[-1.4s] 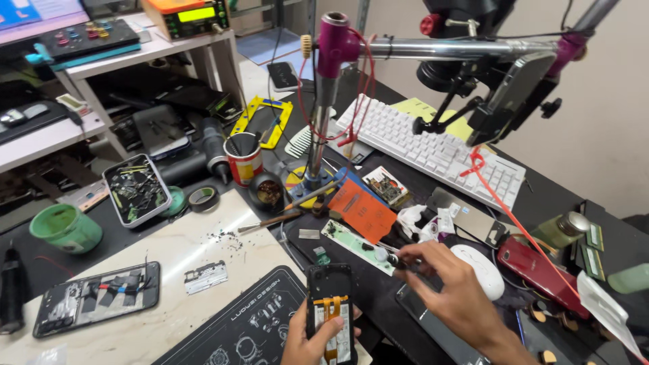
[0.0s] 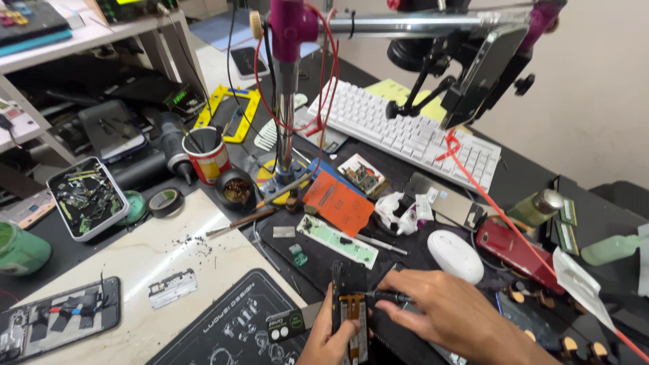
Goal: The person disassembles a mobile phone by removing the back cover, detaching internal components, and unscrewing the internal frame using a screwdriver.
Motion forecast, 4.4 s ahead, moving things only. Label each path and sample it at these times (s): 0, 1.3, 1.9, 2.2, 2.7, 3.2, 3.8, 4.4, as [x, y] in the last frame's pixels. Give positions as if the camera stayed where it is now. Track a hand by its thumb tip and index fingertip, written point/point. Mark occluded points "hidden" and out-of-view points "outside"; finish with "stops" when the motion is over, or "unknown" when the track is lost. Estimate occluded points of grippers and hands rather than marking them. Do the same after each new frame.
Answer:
black precision screwdriver: [390, 297] hidden [375, 283] [375, 282] [374, 280] [374, 279] [403, 285] [430, 292]
left hand: [352, 320]/[345, 275] [348, 316]/[343, 274] [347, 320]/[337, 271] [349, 321]/[343, 275] [349, 318]/[344, 276] [347, 315]/[342, 273] [349, 312]/[342, 273] [350, 318]/[357, 292]
right hand: [382, 311]/[383, 290] [365, 287]/[392, 284] [376, 298]/[367, 265] [359, 298]/[384, 268] [367, 289]/[383, 269] [361, 291]/[375, 270] [367, 293]/[386, 285] [436, 308]/[431, 293]

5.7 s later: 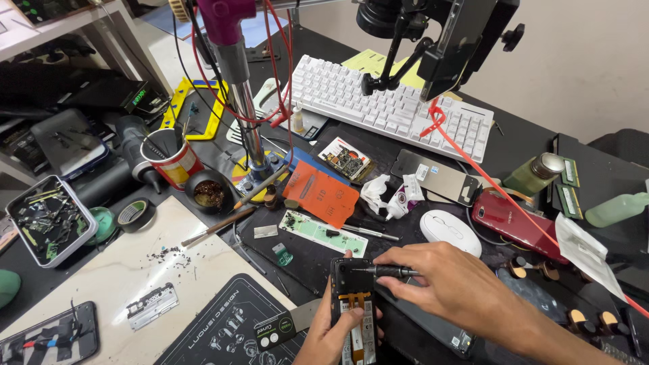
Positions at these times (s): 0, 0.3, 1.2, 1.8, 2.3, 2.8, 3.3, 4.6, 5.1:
black precision screwdriver: [391, 271] [389, 272] [378, 262] hidden hidden [379, 270] [416, 280] hidden [372, 292]
right hand: [382, 287]/[378, 262] [375, 285]/[377, 267] [364, 275]/[382, 255] [365, 280]/[379, 244] [367, 269]/[383, 255] [375, 295]/[374, 249] [427, 297]/[423, 276] [442, 334]/[379, 274] [369, 310]/[367, 283]

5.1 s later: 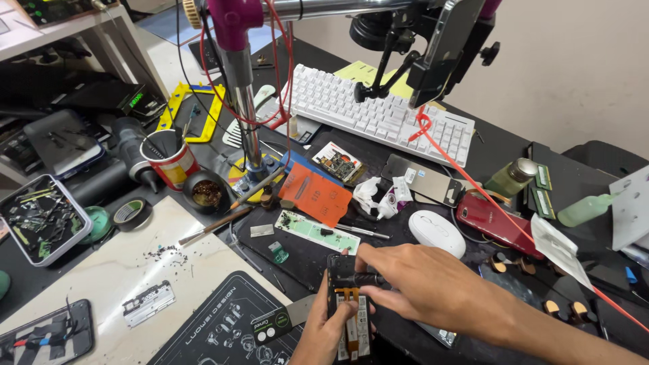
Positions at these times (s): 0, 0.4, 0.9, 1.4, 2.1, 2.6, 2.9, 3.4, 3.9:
black precision screwdriver: [369, 279] [367, 278] [363, 277] [359, 276] [361, 277] [363, 278] [362, 280] [392, 266] [427, 285]
right hand: [367, 294]/[364, 271] [359, 293]/[358, 275] [346, 273]/[381, 273] [348, 295]/[347, 253] [353, 280]/[368, 266] [352, 296]/[352, 257] [358, 303]/[356, 262] [395, 283]/[397, 264] [426, 298]/[421, 282]

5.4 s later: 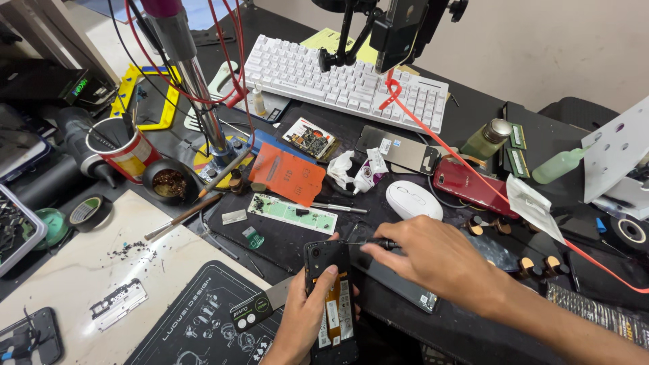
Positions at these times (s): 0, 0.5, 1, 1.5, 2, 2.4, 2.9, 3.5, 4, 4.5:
black precision screwdriver: [385, 243] [363, 235] [366, 235] [367, 236] [363, 237] [384, 243] [377, 244] [368, 246] [357, 241] [356, 235]
left hand: [334, 265]/[337, 238] [334, 264]/[337, 239] [336, 263]/[340, 239] [335, 263]/[338, 238] [335, 265]/[338, 238] [336, 265]/[339, 239] [336, 266]/[339, 237] [338, 267]/[341, 242] [335, 266]/[342, 265] [336, 269]/[341, 264]
right hand: [369, 252]/[384, 245] [362, 258]/[373, 227] [360, 241]/[382, 226] [363, 259]/[354, 215] [363, 253]/[385, 242] [390, 253]/[389, 239] [405, 261]/[395, 243] [361, 263]/[347, 237] [354, 256]/[341, 234] [334, 247]/[364, 241]

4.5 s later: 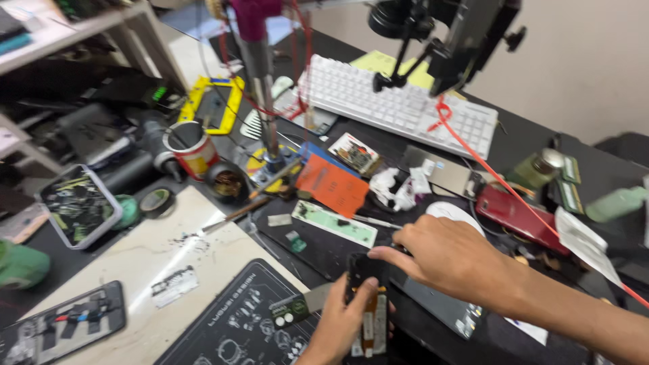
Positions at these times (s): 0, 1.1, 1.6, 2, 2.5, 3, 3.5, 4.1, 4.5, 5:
black precision screwdriver: [399, 248] [372, 246] [371, 247] [371, 248] [372, 248] [376, 248] [381, 245] [386, 251] [386, 250] [379, 245]
left hand: [374, 280]/[378, 276] [368, 278]/[372, 273] [368, 279]/[371, 270] [366, 279]/[370, 265] [366, 279]/[367, 258] [370, 278]/[374, 273] [371, 277]/[376, 271] [371, 276]/[378, 280] stops
right hand: [377, 257]/[406, 255] [368, 249]/[392, 241] [365, 243]/[398, 249] [364, 244]/[397, 249] [364, 248]/[395, 249] [378, 267]/[368, 230] [375, 248]/[398, 244] [382, 266]/[383, 224] [381, 264]/[379, 219] [377, 253]/[398, 237]

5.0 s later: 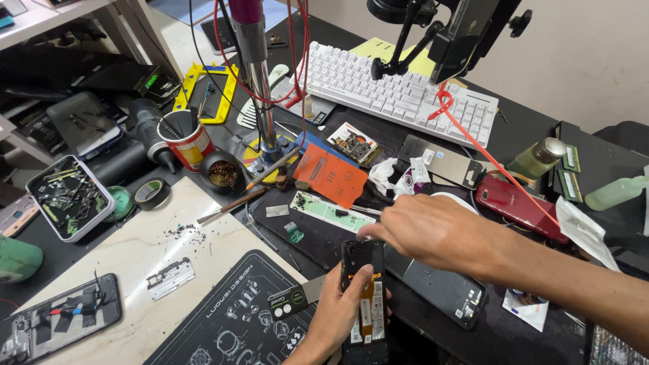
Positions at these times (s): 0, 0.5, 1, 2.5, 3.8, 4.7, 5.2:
black precision screwdriver: [377, 235] [387, 241] [412, 243] [386, 251] hidden [400, 253] [402, 253]
left hand: [369, 267]/[373, 270] [368, 267]/[373, 271] [369, 268]/[375, 246] [372, 272]/[379, 271] [373, 278]/[375, 273] [374, 290]/[380, 288] [378, 291]/[386, 279]
right hand: [375, 243]/[396, 227] [385, 257]/[382, 222] [424, 259]/[417, 238] [380, 267]/[378, 243] [369, 248]/[401, 242] [398, 243]/[415, 258] [400, 247]/[421, 255]

